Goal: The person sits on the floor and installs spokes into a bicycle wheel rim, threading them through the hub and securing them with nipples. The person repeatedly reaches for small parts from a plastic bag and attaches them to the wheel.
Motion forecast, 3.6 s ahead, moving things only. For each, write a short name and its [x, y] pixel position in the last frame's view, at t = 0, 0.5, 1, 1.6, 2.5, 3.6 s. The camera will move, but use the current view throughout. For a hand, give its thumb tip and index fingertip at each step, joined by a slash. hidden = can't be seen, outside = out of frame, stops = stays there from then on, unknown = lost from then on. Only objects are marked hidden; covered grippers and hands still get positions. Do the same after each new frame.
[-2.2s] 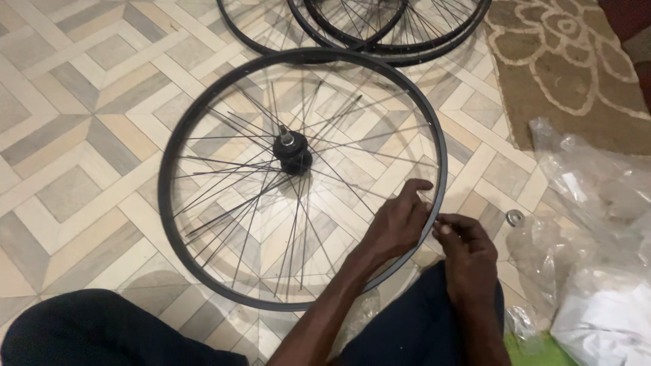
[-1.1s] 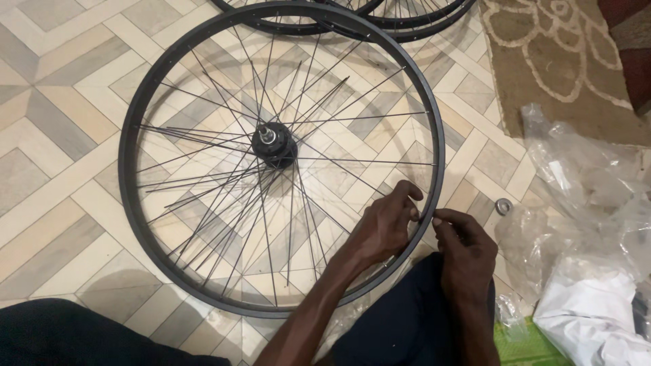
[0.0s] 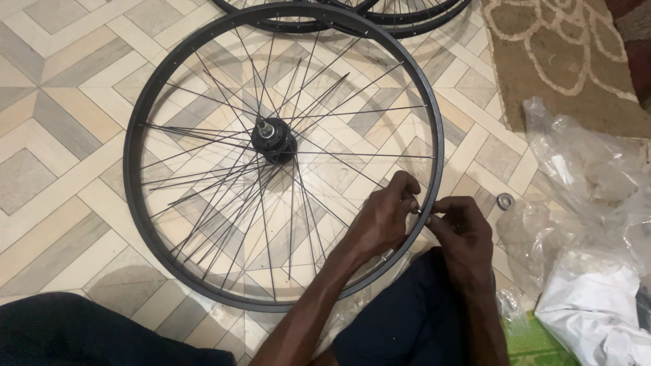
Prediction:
black spoked bicycle wheel: [280, 150] [280, 150] [289, 152] [287, 152] [299, 148] [303, 141]
left hand: [408, 202]/[412, 190] [408, 200]/[409, 192] [419, 207]/[420, 183] [427, 205]/[426, 173] [423, 206]/[428, 176] [113, 132]/[126, 129]
right hand: [428, 220]/[437, 209] [428, 216]/[430, 207] [423, 217]/[425, 206] [422, 221]/[424, 212] [427, 218]/[427, 209] [422, 205]/[426, 195]

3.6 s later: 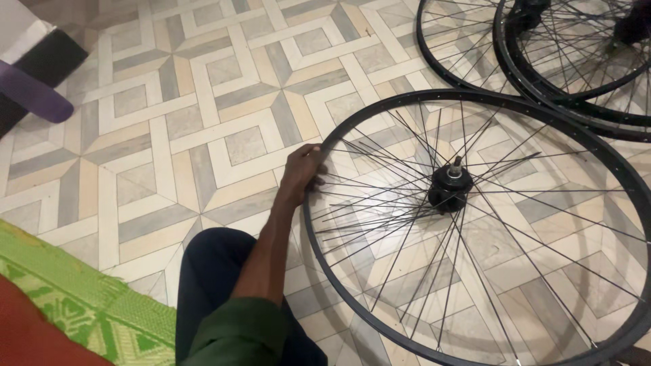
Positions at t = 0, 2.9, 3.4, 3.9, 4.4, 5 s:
black spoked bicycle wheel: [466, 208] [552, 99] [598, 92] [512, 73] [497, 79] [560, 74]
left hand: [321, 143]/[326, 143] outside outside [437, 183]/[409, 78] [431, 195]/[435, 169] [482, 160]/[479, 159]
right hand: [581, 339]/[591, 330] outside [532, 225]/[569, 179] [472, 177]/[469, 155] [463, 184]/[464, 167] [509, 158]/[505, 149]

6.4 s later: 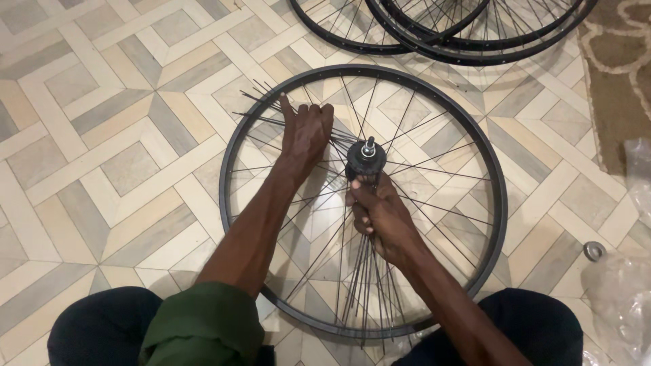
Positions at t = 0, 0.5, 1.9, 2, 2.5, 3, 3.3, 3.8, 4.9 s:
black spoked bicycle wheel: [365, 188] [364, 173] [364, 172] [364, 172] [365, 173] [363, 172] [363, 172] [362, 172] [355, 173]
left hand: [321, 119]/[329, 111] [325, 103]/[335, 94] [364, 169]/[360, 175] [356, 168]/[349, 167] [378, 176]/[368, 181] [359, 177]/[369, 179] [350, 176]/[357, 171] [371, 165]/[373, 184] [426, 198]/[411, 205]
right hand: [352, 183]/[355, 180] [395, 255]/[385, 241] [409, 248]/[402, 231] [408, 249]/[402, 236] [414, 245]/[406, 235] [405, 249]/[395, 229] [407, 248]/[398, 230] [465, 225]/[460, 213] [531, 229]/[502, 228]

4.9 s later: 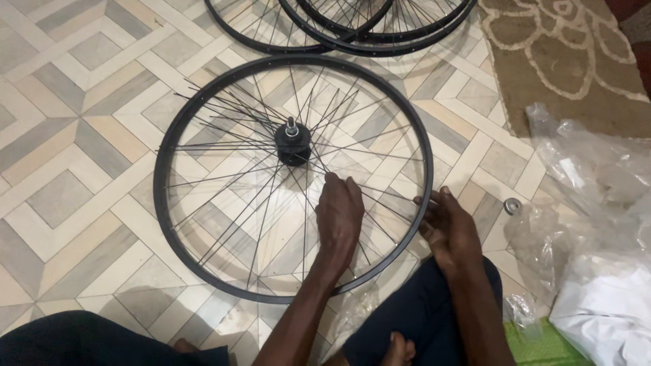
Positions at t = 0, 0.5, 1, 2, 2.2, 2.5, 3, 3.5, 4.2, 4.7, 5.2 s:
black spoked bicycle wheel: [294, 168] [288, 166] [283, 166] [320, 192] stops
left hand: [351, 179]/[341, 187] [384, 204]/[384, 196] [433, 215]/[411, 229] [468, 278]/[459, 275] [477, 295]/[470, 286] [553, 365]/[544, 349] outside outside outside outside outside
right hand: [446, 191]/[426, 196] [447, 198]/[431, 192] [517, 270]/[520, 260] outside outside outside outside outside outside outside outside

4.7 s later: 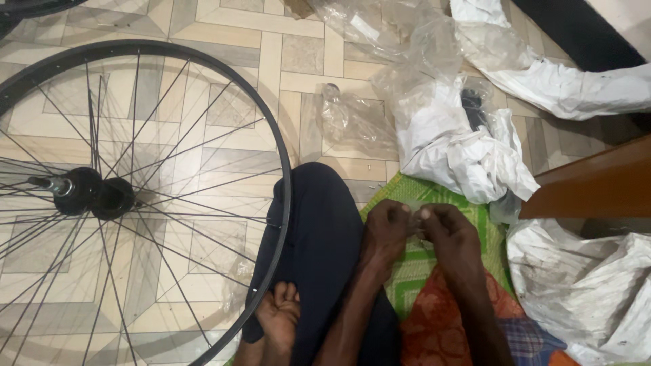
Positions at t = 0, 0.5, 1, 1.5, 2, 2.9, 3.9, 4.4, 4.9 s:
small clear bag of spoke nipples: [416, 223] [417, 230] [433, 229] [437, 226] [442, 236] hidden [474, 103] stops
left hand: [408, 209]/[410, 214] [410, 213]/[411, 218] [424, 224]/[422, 224] [434, 253]/[442, 244] [409, 228]/[411, 218] [393, 225]/[399, 210] [409, 262]/[412, 246] [303, 225]/[306, 214] [188, 230]/[175, 223]
right hand: [424, 218]/[420, 214] [424, 225]/[420, 222] [446, 218]/[439, 213] [458, 223]/[438, 219] [460, 228]/[450, 224] [512, 207]/[497, 201] [414, 279]/[451, 248] [381, 217]/[404, 183] [359, 189]/[354, 160]

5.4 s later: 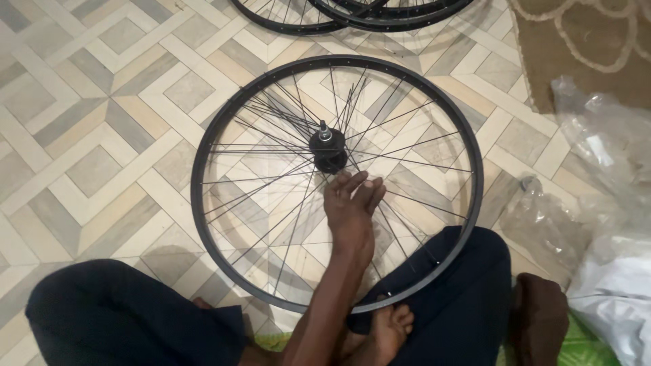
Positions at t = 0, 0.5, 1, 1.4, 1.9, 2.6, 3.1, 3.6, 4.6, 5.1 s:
black spoked bicycle wheel: [335, 171] [334, 170] [331, 175] [332, 178] [324, 176] stops
small silver spoke nipple: hidden hidden [561, 279] [505, 253] [460, 251] [456, 254] [453, 256] [452, 254] hidden hidden
left hand: [369, 185]/[346, 173] [370, 186]/[355, 181] [408, 194]/[372, 191] [443, 221]/[430, 217] [453, 248]/[447, 248] [445, 243]/[445, 236] [439, 239]/[440, 231] [440, 240]/[438, 231] [453, 244]/[453, 221] [448, 237]/[450, 213]
right hand: [519, 288]/[519, 285] [522, 287]/[525, 283] [566, 281]/[552, 264] [511, 256]/[507, 245] [470, 255]/[469, 249] [463, 258]/[464, 257] [460, 259]/[460, 259] [458, 258]/[460, 259] [464, 267]/[471, 263] [483, 279]/[479, 271]

